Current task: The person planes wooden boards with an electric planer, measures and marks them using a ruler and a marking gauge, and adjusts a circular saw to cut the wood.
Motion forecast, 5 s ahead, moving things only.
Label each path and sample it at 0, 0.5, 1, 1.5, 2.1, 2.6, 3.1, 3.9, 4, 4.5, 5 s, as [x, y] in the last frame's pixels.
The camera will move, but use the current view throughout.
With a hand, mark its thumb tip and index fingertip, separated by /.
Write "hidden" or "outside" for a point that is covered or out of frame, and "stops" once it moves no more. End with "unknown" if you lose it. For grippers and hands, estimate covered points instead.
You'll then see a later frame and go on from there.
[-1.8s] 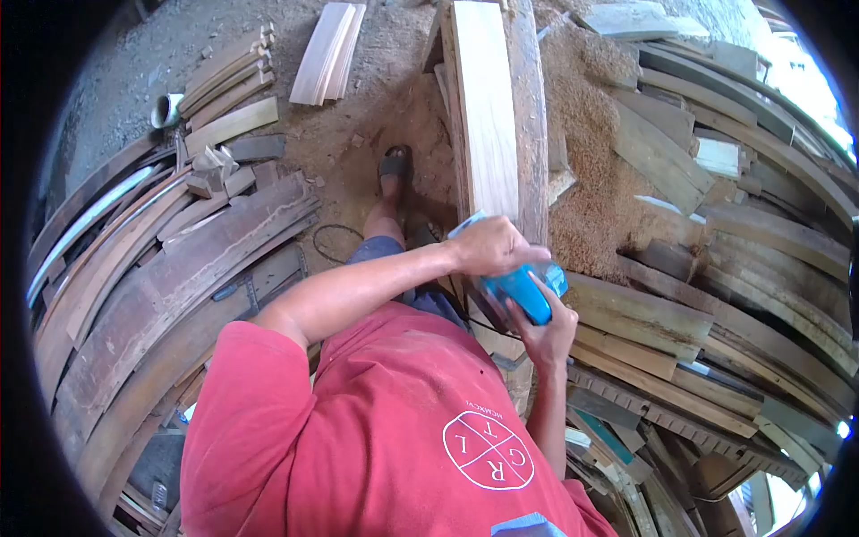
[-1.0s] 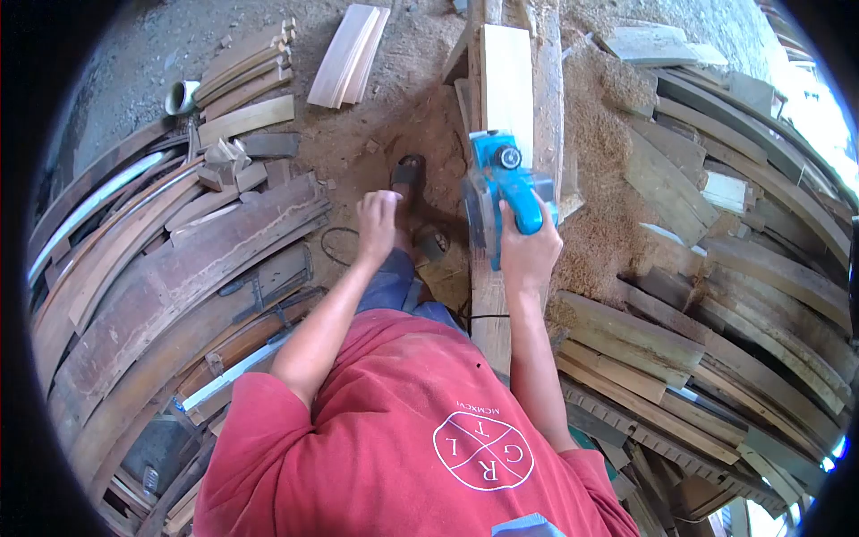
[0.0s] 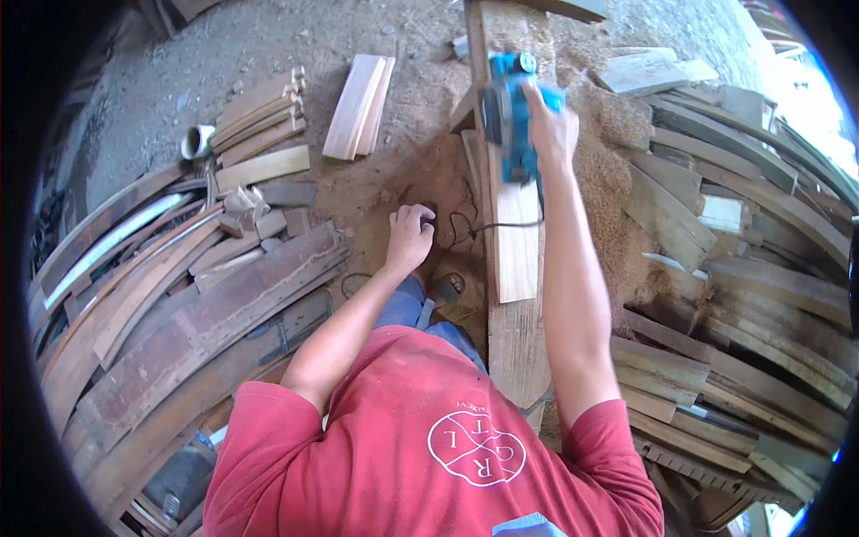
blue electric planer: [518, 113] [553, 346] [537, 336] [537, 330] [537, 325] [541, 330] stops
pale wooden board: [517, 215] [523, 244] [477, 377] [391, 310] [323, 119] [333, 77] [350, 105] stops
wide wooden board: [561, 7] [561, 7] [561, 7] [561, 7] [561, 7] [561, 7] outside [525, 205] [532, 241] [537, 289] [540, 271]
left hand: [427, 225]/[429, 216] [540, 252]/[501, 194] [461, 269]/[479, 263] [383, 243]/[410, 245] [347, 150]/[333, 129] [355, 140]/[347, 115] outside [488, 193]/[448, 148] [490, 209]/[458, 173] [521, 254]/[488, 214] [546, 244]/[509, 203]
right hand: [526, 85]/[534, 115] [570, 350]/[555, 357] [541, 340]/[539, 339] [541, 337]/[538, 338] [547, 339]/[562, 353] [550, 338]/[564, 358] [547, 340]/[563, 359] [540, 341]/[563, 341] [540, 345]/[563, 342] [531, 342]/[544, 343] [533, 347]/[542, 343]

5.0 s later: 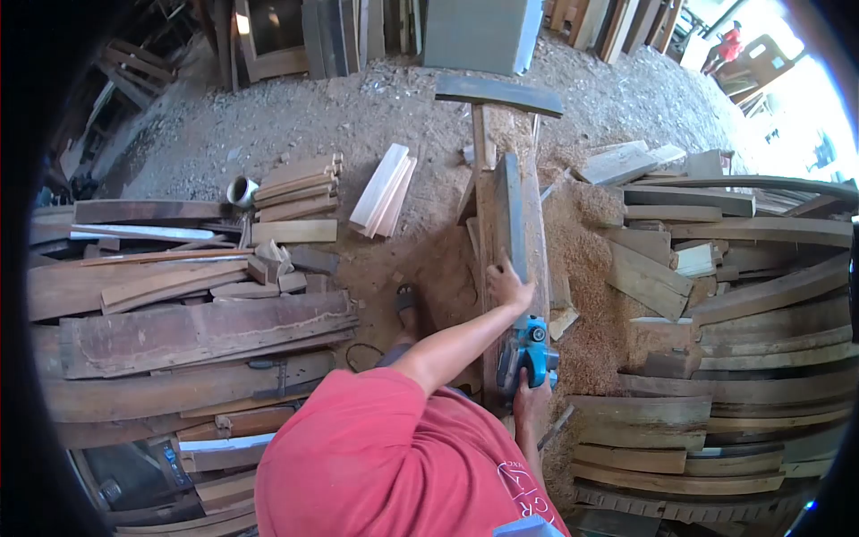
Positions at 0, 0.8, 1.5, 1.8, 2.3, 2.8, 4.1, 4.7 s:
blue electric planer: [528, 356] [533, 357] [523, 272] [518, 221] [510, 131] [518, 220] [506, 130] [545, 299]
wide wooden board: [510, 219] [512, 207] [508, 163] [489, 119] [489, 119] [489, 119] [489, 119] [494, 161]
left hand: [531, 280]/[500, 247] [525, 231]/[498, 215] [477, 204]/[499, 221] [473, 229]/[491, 239] [490, 292]/[488, 290] [454, 283]/[465, 278] [474, 267]/[498, 258] [495, 304]/[493, 256]
right hand: [525, 367]/[534, 368] [532, 369]/[544, 369] [529, 285]/[545, 271] [529, 227]/[540, 219] [521, 121]/[527, 120] [531, 223]/[539, 215] [517, 119]/[523, 120] [552, 311]/[559, 306]

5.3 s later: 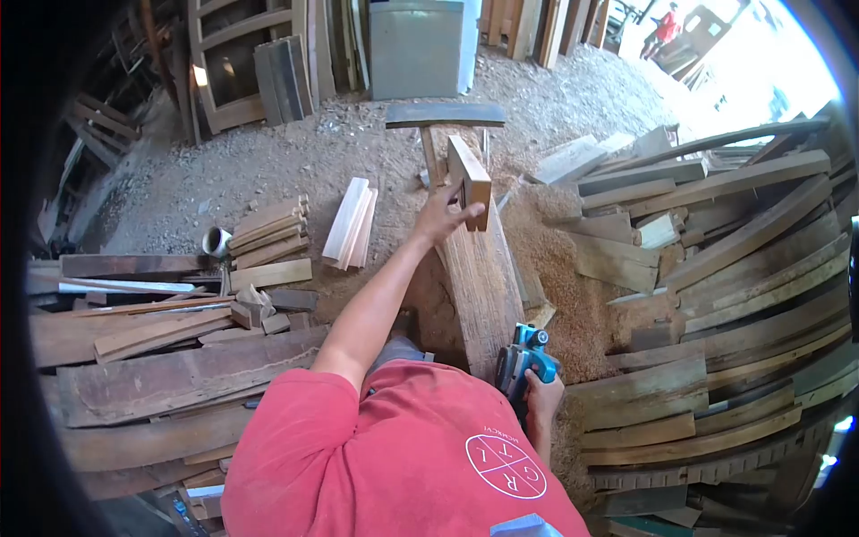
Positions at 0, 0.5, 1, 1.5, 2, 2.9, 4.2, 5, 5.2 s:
blue electric planer: [526, 362] [513, 351] [513, 352] [517, 360] [523, 375] [504, 360] [454, 191] [499, 325] [493, 288]
wide wooden board: [468, 180] [465, 172] [465, 171] [469, 216] [467, 249] [475, 254] [477, 285] [470, 253] [469, 241]
left hand: [483, 209]/[455, 180] [470, 186]/[457, 166] [468, 185]/[450, 162] [486, 259]/[453, 217] [471, 304]/[451, 268] [470, 272]/[459, 249] [450, 332]/[456, 327] [455, 270]/[454, 252] [451, 279]/[453, 255]
right hand: [529, 371]/[535, 369] [517, 359]/[521, 358] [513, 360]/[518, 357] [513, 368]/[521, 367] [521, 383]/[529, 386] [499, 376]/[512, 379] [461, 185]/[470, 180] [507, 346]/[518, 326] [501, 300]/[511, 283]

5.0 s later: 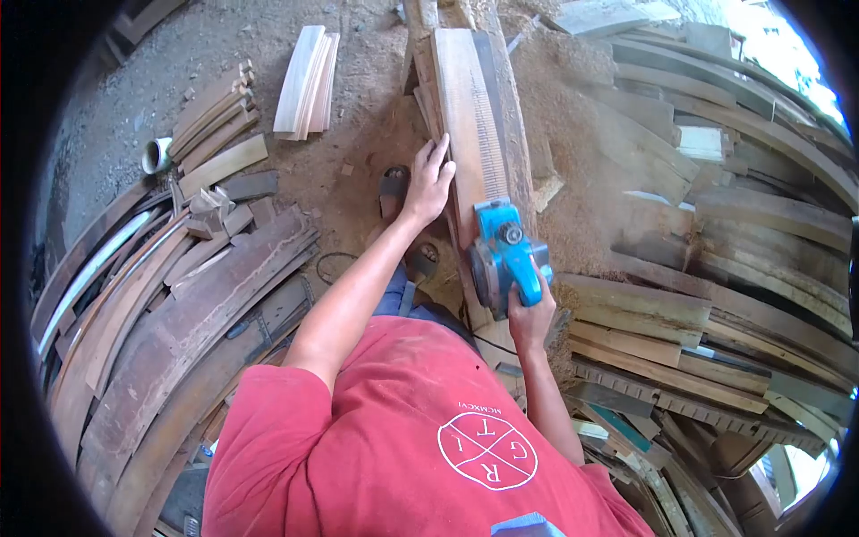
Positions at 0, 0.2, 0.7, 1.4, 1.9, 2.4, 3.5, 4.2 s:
blue electric planer: [507, 255] [505, 209] [494, 73] [514, 252] [509, 178] [497, 74] [495, 212] [471, 29]
wide wooden board: [470, 134] [469, 116] [477, 149] [474, 127] [470, 101] [470, 118] [454, 113] [454, 113]
left hand: [448, 167]/[447, 138] [442, 176]/[445, 141] [464, 197]/[446, 145] [461, 145]/[437, 113] [450, 144]/[437, 114] [454, 147]/[439, 115] [411, 221]/[406, 209] [360, 201]/[356, 197]
right hand: [515, 287]/[532, 260] [515, 229]/[532, 204] [507, 60]/[513, 56] [522, 278]/[538, 252] [523, 192]/[535, 169] [513, 62]/[514, 55] [505, 234]/[520, 201] [476, 8]/[493, 10]

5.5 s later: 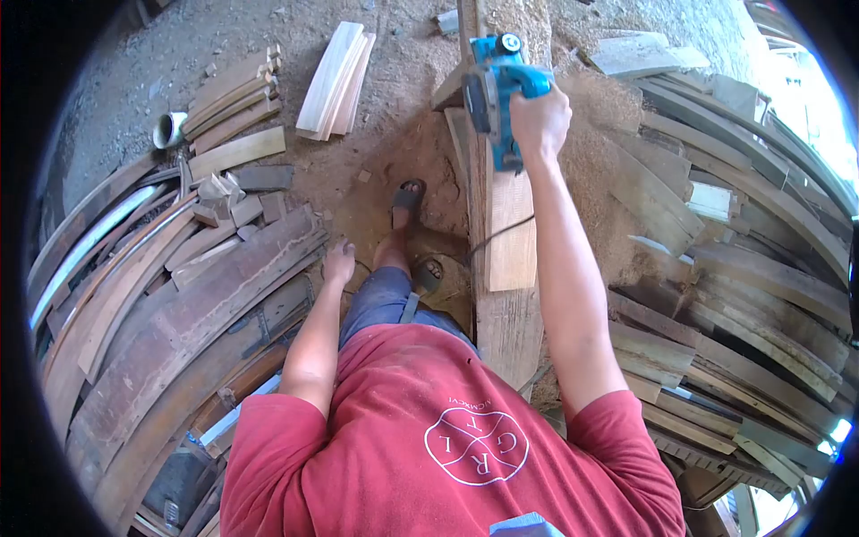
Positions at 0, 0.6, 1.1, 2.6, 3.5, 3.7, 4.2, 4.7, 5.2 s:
blue electric planer: [503, 98] [521, 239] [528, 335] [519, 342] [524, 359] [512, 407] [437, 449] [440, 361] [450, 398]
wide wooden board: [510, 201] [510, 201] [547, 239] [520, 201] stops
wooden marking gauge: hidden hidden [535, 479] [535, 492] [444, 495] [404, 477] [324, 408] [295, 401] [376, 428]
left hand: [351, 244]/[345, 240] [385, 170]/[379, 143] [492, 243]/[518, 215] [506, 197]/[540, 223] [532, 371]/[546, 354] [513, 413]/[528, 401] [432, 437]/[439, 434] [430, 352]/[446, 349] [404, 383]/[404, 379]
right hand: [521, 91]/[530, 87] [540, 268]/[551, 257] [527, 366]/[535, 360] [527, 495]/[526, 495] [440, 496]/[435, 498] [400, 479]/[394, 481] [324, 411]/[316, 411] [290, 407]/[288, 403] [374, 436]/[373, 428]

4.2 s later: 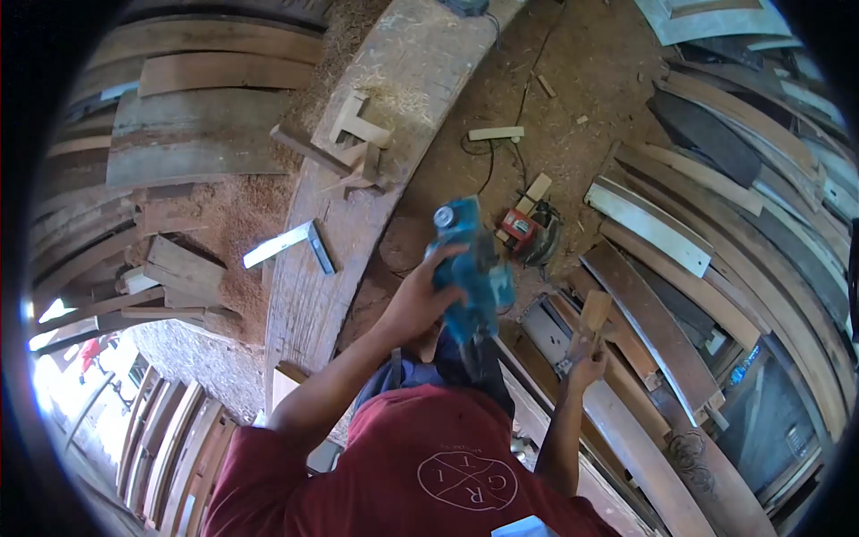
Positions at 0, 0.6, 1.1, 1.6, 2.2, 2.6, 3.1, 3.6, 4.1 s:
blue electric planer: [468, 273] [462, 165] [453, 177] hidden hidden hidden hidden hidden hidden
wooden marking gauge: [589, 326] [583, 376] [583, 245] [491, 251] [148, 293] [177, 348] [188, 375] [210, 346] [234, 346]
left hand: [459, 290]/[461, 251] [469, 174]/[452, 156] [459, 309]/[464, 294] unknown
right hand: [584, 338]/[597, 335] [581, 392]/[585, 385] [591, 253]/[588, 246] unknown

